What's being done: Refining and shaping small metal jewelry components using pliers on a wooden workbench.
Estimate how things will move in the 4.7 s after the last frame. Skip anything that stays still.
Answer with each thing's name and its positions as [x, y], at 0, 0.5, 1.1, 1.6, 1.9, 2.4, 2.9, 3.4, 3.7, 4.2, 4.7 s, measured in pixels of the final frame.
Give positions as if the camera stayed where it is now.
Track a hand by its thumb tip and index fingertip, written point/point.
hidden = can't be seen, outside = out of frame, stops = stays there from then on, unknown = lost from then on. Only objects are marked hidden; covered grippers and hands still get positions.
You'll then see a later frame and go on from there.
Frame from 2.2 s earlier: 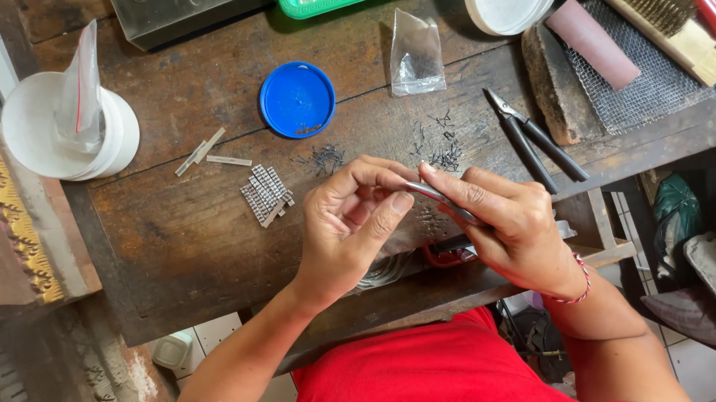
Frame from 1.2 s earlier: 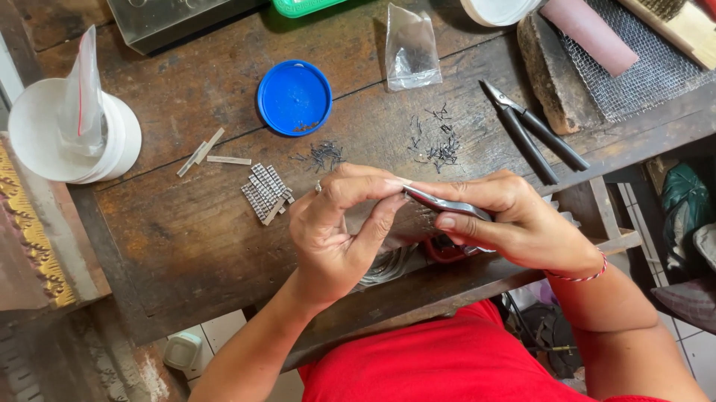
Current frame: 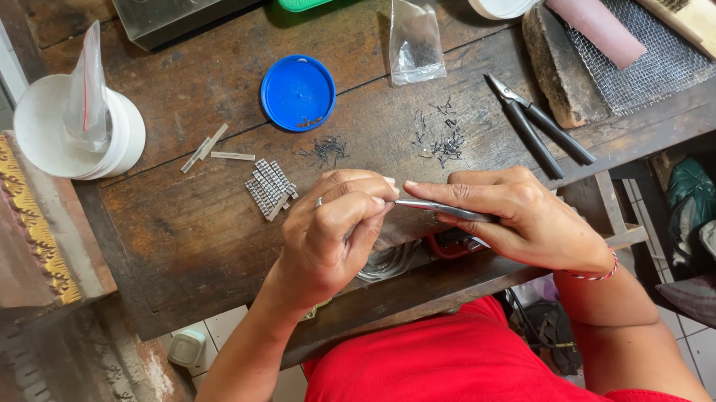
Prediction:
silver bent-nose pliers: [443, 209] [432, 192] [434, 176] [511, 154] [641, 150] [614, 159] [610, 166] [572, 143] [509, 138] [433, 189] [431, 192]
small dark wire piece: [393, 201] [386, 184] [354, 170] [306, 147] hidden hidden hidden hidden hidden hidden hidden
small dark wire piece: hidden hidden hidden hidden hidden hidden hidden hidden [405, 150] [394, 184] [392, 184]
left hand: [385, 206]/[376, 205] [378, 193]/[356, 176] [344, 176]/[336, 156] [301, 149]/[303, 146] [365, 171]/[365, 142] [444, 218]/[463, 155] [461, 153]/[463, 135] [463, 133]/[465, 122] [393, 149]/[385, 140] [384, 189]/[377, 182] [387, 187]/[379, 181]
right hand: [443, 219]/[407, 183] [452, 185]/[416, 164] [453, 170]/[424, 152] [510, 138]/[505, 117] [619, 140]/[670, 97] [600, 130]/[625, 100] [608, 138]/[614, 110] [564, 120]/[576, 95] [528, 131]/[513, 100] [453, 180]/[416, 164] [445, 189]/[417, 165]

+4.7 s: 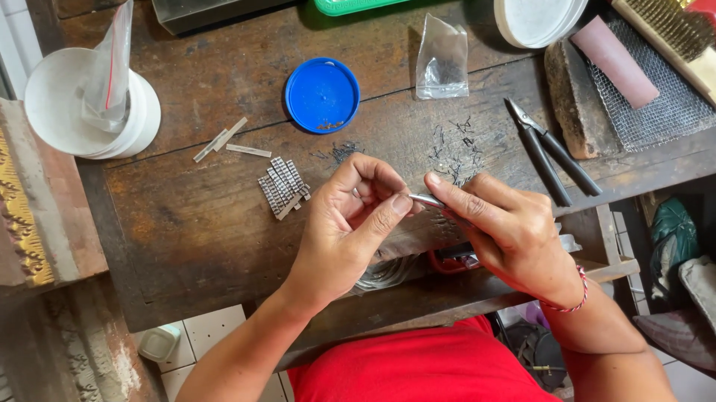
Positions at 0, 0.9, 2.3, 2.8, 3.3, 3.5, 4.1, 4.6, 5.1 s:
silver bent-nose pliers: [444, 208] [436, 227] [609, 156] [602, 166] [602, 162] [599, 161] [587, 163] [589, 162] [581, 161]
small dark wire piece: [408, 195] [405, 220] [344, 158] hidden hidden hidden hidden hidden hidden
left hand: [406, 199]/[398, 191] [413, 226]/[403, 223] [340, 155]/[340, 158] [476, 221]/[469, 170] [484, 227]/[463, 152] [485, 233]/[463, 165] [498, 252]/[483, 182] [480, 240]/[447, 183] [449, 179]/[450, 184]
right hand: [458, 206]/[434, 179] [457, 235]/[428, 202] [597, 140]/[622, 106] [588, 143]/[613, 114] [592, 143]/[612, 114] [590, 147]/[607, 117] [585, 145]/[597, 118] [585, 142]/[598, 115] [578, 144]/[589, 118]

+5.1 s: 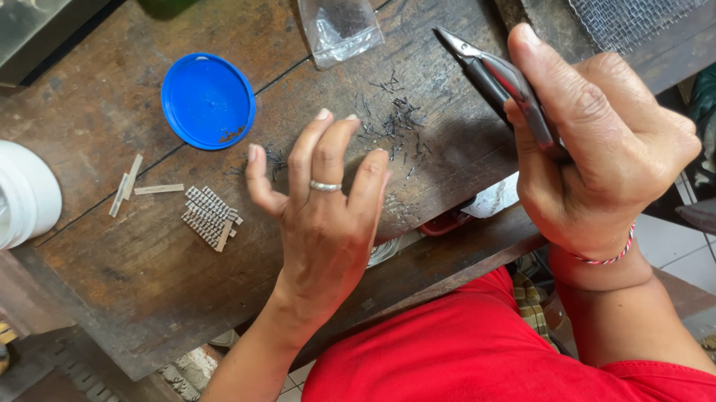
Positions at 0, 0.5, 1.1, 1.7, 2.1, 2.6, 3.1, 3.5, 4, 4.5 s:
silver bent-nose pliers: [527, 103] [510, 113] [431, 175] [392, 206] [402, 195] [391, 177] [389, 177] [395, 177] [392, 178] [535, 95]
small dark wire piece: hidden hidden [331, 172] [326, 194] [330, 188] [327, 169] [327, 170] [335, 171] [340, 170] [228, 175]
left hand: [383, 156]/[381, 165] [397, 142]/[398, 163] [317, 177]/[325, 179] [305, 206]/[315, 209] [307, 208]/[313, 213] [310, 188]/[315, 186] [315, 189]/[318, 184] [323, 195]/[319, 193] [332, 192]/[326, 193] [218, 186]/[223, 182]
right hand: [520, 79]/[524, 38] [521, 93]/[512, 53] [424, 192]/[383, 169] [394, 226]/[355, 219] [393, 214]/[369, 193] [400, 174]/[357, 144] [395, 180]/[356, 149] [409, 174]/[363, 148] [418, 176]/[368, 145] [526, 91]/[520, 36]

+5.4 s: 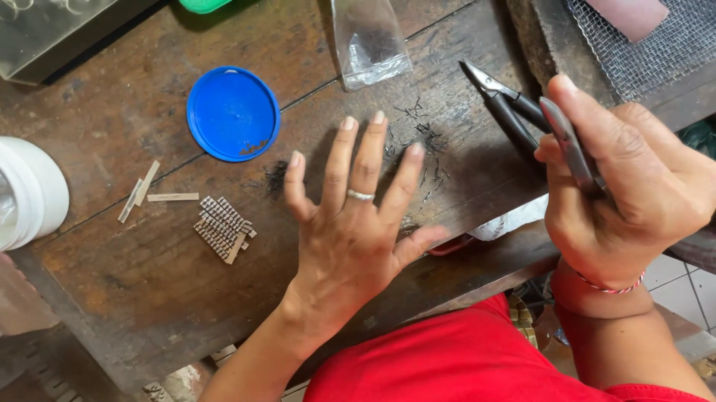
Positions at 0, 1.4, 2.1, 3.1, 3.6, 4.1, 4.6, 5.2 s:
silver bent-nose pliers: [571, 148] [554, 145] [538, 135] [516, 145] [492, 145] [480, 151] [452, 170] [430, 235]
small dark wire piece: hidden hidden hidden hidden hidden hidden [366, 203] [369, 235]
left hand: [450, 226]/[415, 150] [448, 242]/[403, 174] [428, 250]/[388, 189] [379, 171]/[389, 197] [365, 191]/[366, 204] [381, 174]/[387, 195] [354, 208]/[354, 206] [344, 250]/[361, 252]
right hand: [565, 117]/[562, 84] [554, 119]/[547, 89] [537, 119]/[528, 87] [514, 130]/[507, 101] [512, 138]/[486, 109] [523, 158]/[476, 117] [486, 167]/[438, 134] [427, 252]/[387, 221]

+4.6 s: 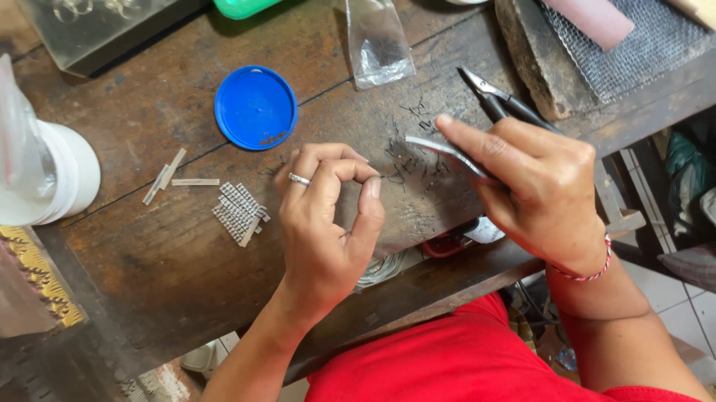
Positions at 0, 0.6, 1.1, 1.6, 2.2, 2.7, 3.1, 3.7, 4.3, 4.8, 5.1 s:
silver bent-nose pliers: [456, 156] [437, 211] [435, 234] [482, 177] [421, 201] [416, 199] [411, 196] [416, 199] [479, 159] [508, 152] [499, 155]
small dark wire piece: [380, 178] [383, 205] [382, 233] [356, 209] [372, 195] [371, 195] [371, 190] [369, 191] [257, 177] hidden hidden
left hand: [370, 182]/[370, 181] [364, 206]/[378, 212] [365, 231]/[380, 238] [341, 211]/[357, 215] [354, 206]/[363, 207] [367, 205]/[364, 203] [371, 201]/[368, 201] [363, 202]/[360, 200] [242, 182]/[247, 184] [340, 192]/[335, 176] [411, 210]/[406, 176]
right hand: [487, 155]/[445, 122] [434, 227]/[398, 198] [442, 255]/[391, 236] [459, 183]/[441, 151] [430, 201]/[393, 172] [440, 197]/[392, 168] [440, 193]/[399, 169] [426, 202]/[392, 168] [477, 140]/[468, 118] [500, 130]/[499, 107] [499, 143]/[496, 115]

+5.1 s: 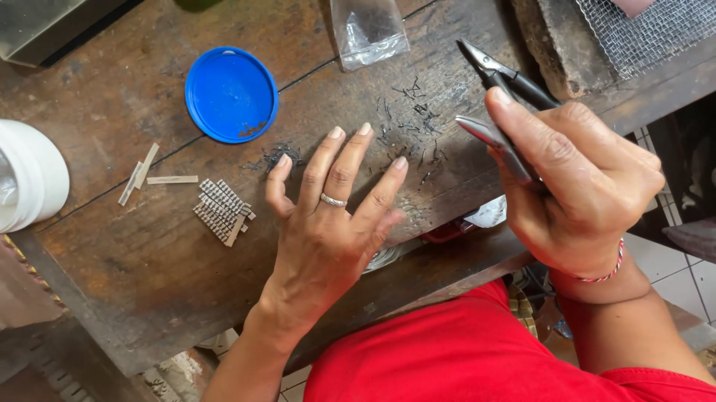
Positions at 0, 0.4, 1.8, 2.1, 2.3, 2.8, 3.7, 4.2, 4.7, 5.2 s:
silver bent-nose pliers: [500, 144] [503, 145] [478, 151] [473, 146] [460, 145] [429, 166] [431, 176] [427, 167] [423, 171] [432, 191]
small dark wire piece: hidden hidden hidden hidden [389, 152] [374, 154] [380, 160] [379, 155] [377, 161] [375, 175]
left hand: [404, 203]/[398, 167] [381, 171]/[395, 153] [406, 143]/[415, 151] [397, 143]/[408, 146] [375, 155]/[384, 156] [360, 162]/[371, 153] [380, 177]/[375, 168] [381, 172]/[380, 166] [386, 181]/[381, 175] [375, 187]/[375, 187]
right hand: [501, 131]/[498, 98] [505, 134]/[502, 101] [512, 148]/[479, 115] [517, 144]/[474, 112] [507, 149]/[459, 109] [458, 166]/[413, 135] [433, 182]/[405, 145] [469, 169]/[416, 136] [461, 174]/[413, 141] [436, 204]/[402, 165]

